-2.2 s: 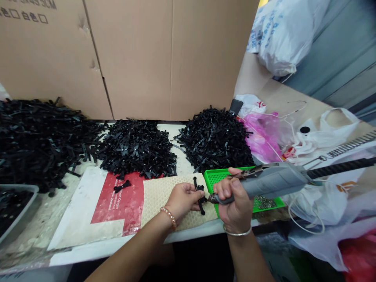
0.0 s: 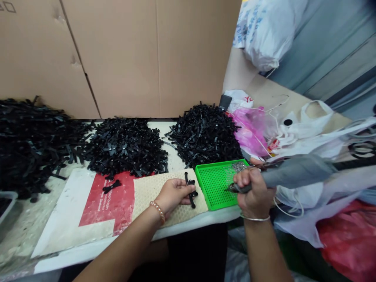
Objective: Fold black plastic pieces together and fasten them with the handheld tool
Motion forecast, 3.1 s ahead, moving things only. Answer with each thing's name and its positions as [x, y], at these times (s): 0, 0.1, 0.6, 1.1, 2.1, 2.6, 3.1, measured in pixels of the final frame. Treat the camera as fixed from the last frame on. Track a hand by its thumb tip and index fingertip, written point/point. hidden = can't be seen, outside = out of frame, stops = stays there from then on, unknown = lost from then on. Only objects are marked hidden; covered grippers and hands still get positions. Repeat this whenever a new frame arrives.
grey electric screwdriver: [281, 175] [277, 175] [277, 178] [276, 179] [274, 179] [244, 165] [233, 162]
right hand: [248, 169]/[249, 162] [252, 169]/[253, 163] [254, 173]/[254, 169] [252, 173]/[252, 169] [251, 173]/[252, 170] [227, 160]/[224, 155] [213, 159]/[213, 155]

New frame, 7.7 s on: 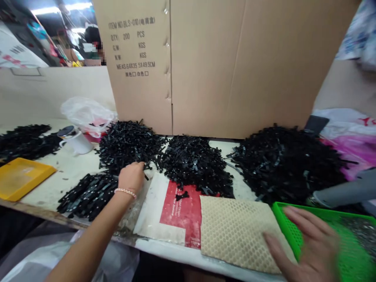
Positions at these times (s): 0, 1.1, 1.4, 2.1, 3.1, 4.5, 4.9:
small black plastic connector: [182, 196] [182, 196] [182, 196] [182, 196] [182, 196] [191, 217] [197, 226]
black plastic strip: hidden [181, 227] [179, 223] [189, 234] [188, 234] [182, 238] [188, 252]
black plastic strip: hidden [220, 202] [213, 246] [212, 240] [195, 230] [180, 227] [185, 237]
left hand: [140, 170]/[143, 167] [181, 229]/[179, 229] [186, 229]/[184, 214] [191, 236]/[195, 233] [195, 233]/[198, 246] [183, 231]/[190, 238] [187, 238]/[194, 242]

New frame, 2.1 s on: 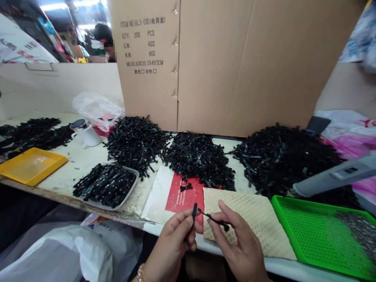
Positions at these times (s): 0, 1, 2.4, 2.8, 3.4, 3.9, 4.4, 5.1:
small black plastic connector: [186, 187] [186, 187] [195, 203] [201, 211] [201, 215] [200, 215] [199, 212] [196, 210]
black plastic strip: [194, 215] [193, 217] [188, 219] [193, 230] [203, 247] [201, 246] [200, 241] [195, 231]
black plastic strip: [215, 220] [199, 213] [186, 210] [191, 218] [204, 235] [204, 235] [200, 228] [181, 219]
left hand: [196, 216]/[199, 215] [199, 215]/[202, 227] [189, 212]/[194, 220] [193, 218]/[198, 223] [204, 231]/[212, 246] [206, 229]/[210, 249] [203, 223]/[205, 240] [196, 216]/[190, 210]
right hand: [215, 223]/[217, 204] [213, 241]/[202, 227] [197, 206]/[197, 197] [201, 211]/[198, 199] [203, 213]/[199, 201] [202, 213]/[201, 206] [200, 216]/[199, 204] [201, 210]/[201, 205]

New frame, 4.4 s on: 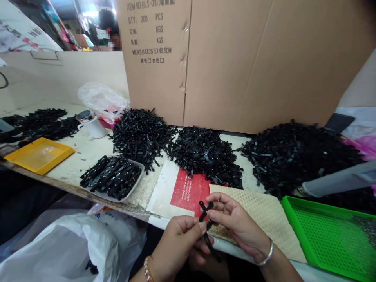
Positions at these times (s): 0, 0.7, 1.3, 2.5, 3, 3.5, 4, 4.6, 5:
grey electric screwdriver: [340, 181] [340, 181] [340, 181] outside outside outside outside outside outside
small black plastic connector: [206, 210] [204, 208] [229, 227] [291, 223] [293, 223] [294, 224] [292, 224] [284, 224] [284, 224]
black plastic strip: [208, 239] [203, 229] [215, 219] [279, 220] [280, 221] [281, 221] [280, 221] [274, 221] [273, 221]
black plastic strip: [208, 226] [188, 215] hidden hidden hidden hidden hidden hidden hidden
left hand: [212, 222]/[213, 238] [204, 214]/[197, 206] [227, 223]/[221, 221] [298, 222]/[281, 219] [299, 223]/[279, 219] [299, 223]/[281, 220] [298, 224]/[279, 219] [286, 221]/[276, 218] [284, 221]/[275, 218]
right hand: [208, 214]/[207, 201] [209, 208]/[209, 202] [229, 234]/[229, 227] outside outside outside outside/[372, 208] [322, 228]/[310, 221] [356, 243]/[332, 226]

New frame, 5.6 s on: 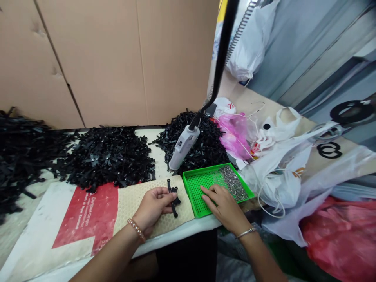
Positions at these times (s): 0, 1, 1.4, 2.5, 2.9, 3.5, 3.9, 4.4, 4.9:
grey electric screwdriver: [183, 147] [183, 147] [183, 147] [183, 147] [216, 152] [225, 166] stops
right hand: [204, 196]/[200, 187] [211, 199]/[206, 191] [211, 199]/[206, 193] [210, 192]/[213, 173] [193, 162]/[197, 150] [210, 160]/[207, 160] stops

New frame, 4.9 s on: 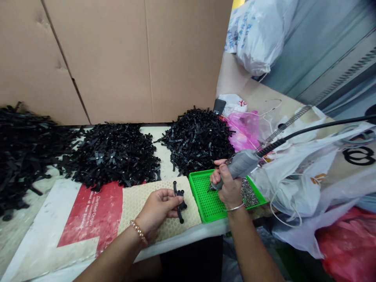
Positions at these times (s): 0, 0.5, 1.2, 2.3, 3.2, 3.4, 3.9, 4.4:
grey electric screwdriver: [236, 168] [239, 170] [225, 163] [220, 165] [254, 172] [253, 173] [247, 174] [244, 174]
right hand: [220, 164]/[217, 164] [224, 164]/[221, 163] [211, 158]/[202, 158] [203, 162]/[197, 161] [241, 163]/[236, 161] [238, 167]/[232, 165] [233, 169]/[228, 167] [229, 169]/[226, 167]

